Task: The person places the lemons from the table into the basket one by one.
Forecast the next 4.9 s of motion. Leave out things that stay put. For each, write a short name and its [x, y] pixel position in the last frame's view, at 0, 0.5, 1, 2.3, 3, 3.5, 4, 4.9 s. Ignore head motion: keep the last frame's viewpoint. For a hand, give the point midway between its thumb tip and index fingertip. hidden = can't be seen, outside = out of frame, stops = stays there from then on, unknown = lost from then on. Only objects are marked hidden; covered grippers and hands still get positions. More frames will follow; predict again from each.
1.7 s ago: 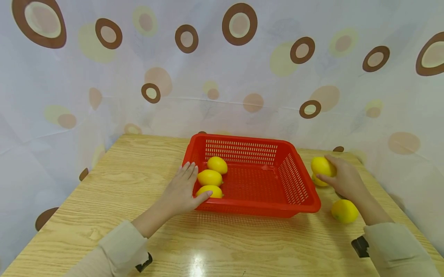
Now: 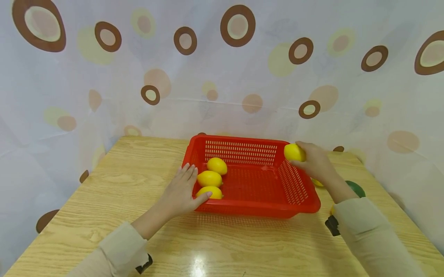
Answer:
yellow lemon: [295, 153] [282, 153] [277, 162] [274, 186] stops
right hand: [295, 152] [283, 152] [277, 161] [274, 180] [277, 172] [280, 164] [284, 161] [298, 158]

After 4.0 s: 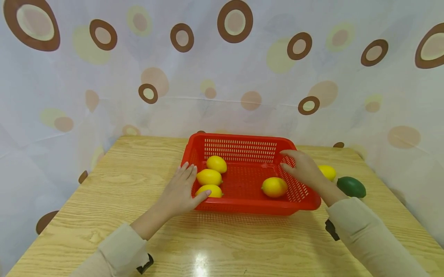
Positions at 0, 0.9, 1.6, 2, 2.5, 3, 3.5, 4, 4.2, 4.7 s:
right hand: [284, 159] [298, 155] [311, 158] [315, 162] [320, 165] [325, 168] [331, 170] [338, 173] [340, 174] [343, 175]

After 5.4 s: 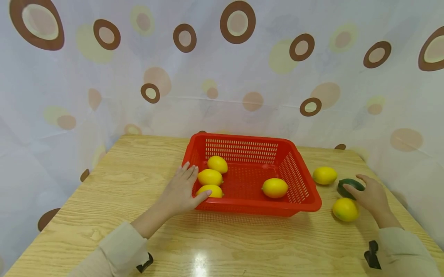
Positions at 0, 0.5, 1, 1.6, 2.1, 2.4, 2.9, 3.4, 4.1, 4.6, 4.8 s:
dark green lemon: [351, 188] [351, 188] [348, 186] [352, 186] [352, 186] [352, 185] [355, 181] [359, 178] [355, 172] [347, 171] [345, 171]
right hand: [349, 178] [350, 179] [348, 180] [350, 181] [351, 181] [350, 181] [353, 178] [357, 174] [352, 168] [344, 167] [341, 167]

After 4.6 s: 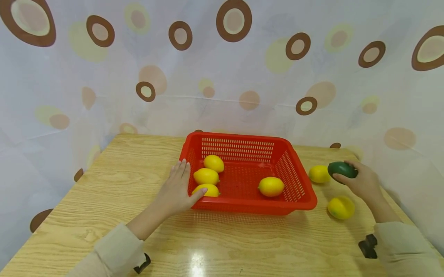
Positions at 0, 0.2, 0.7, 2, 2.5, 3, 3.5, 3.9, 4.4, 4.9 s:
dark green lemon: [343, 171] [341, 170] [333, 167] [320, 163] [311, 161] [304, 159] [296, 157] [292, 156] [287, 156] [282, 155]
right hand: [339, 166] [337, 166] [330, 162] [318, 159] [309, 158] [302, 157] [294, 154] [290, 154] [285, 153] [280, 153]

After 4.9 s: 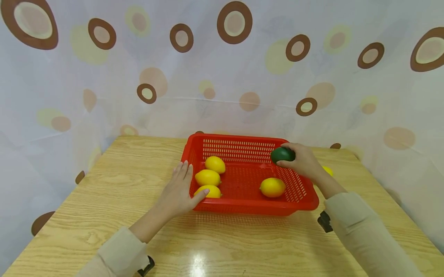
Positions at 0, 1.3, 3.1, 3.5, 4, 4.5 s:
dark green lemon: [283, 155] [274, 164] [256, 179] stops
right hand: [281, 154] [273, 162] [275, 165] [274, 165] [273, 164] [278, 160]

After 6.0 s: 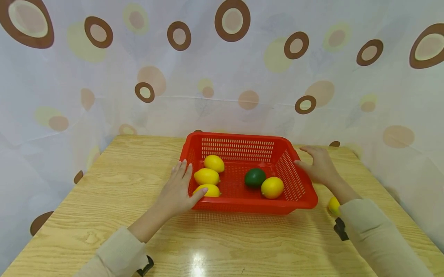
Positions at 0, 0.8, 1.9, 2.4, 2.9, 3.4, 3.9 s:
right hand: [299, 154] [309, 157] [318, 167] [321, 170] [324, 173] [326, 177] [330, 183]

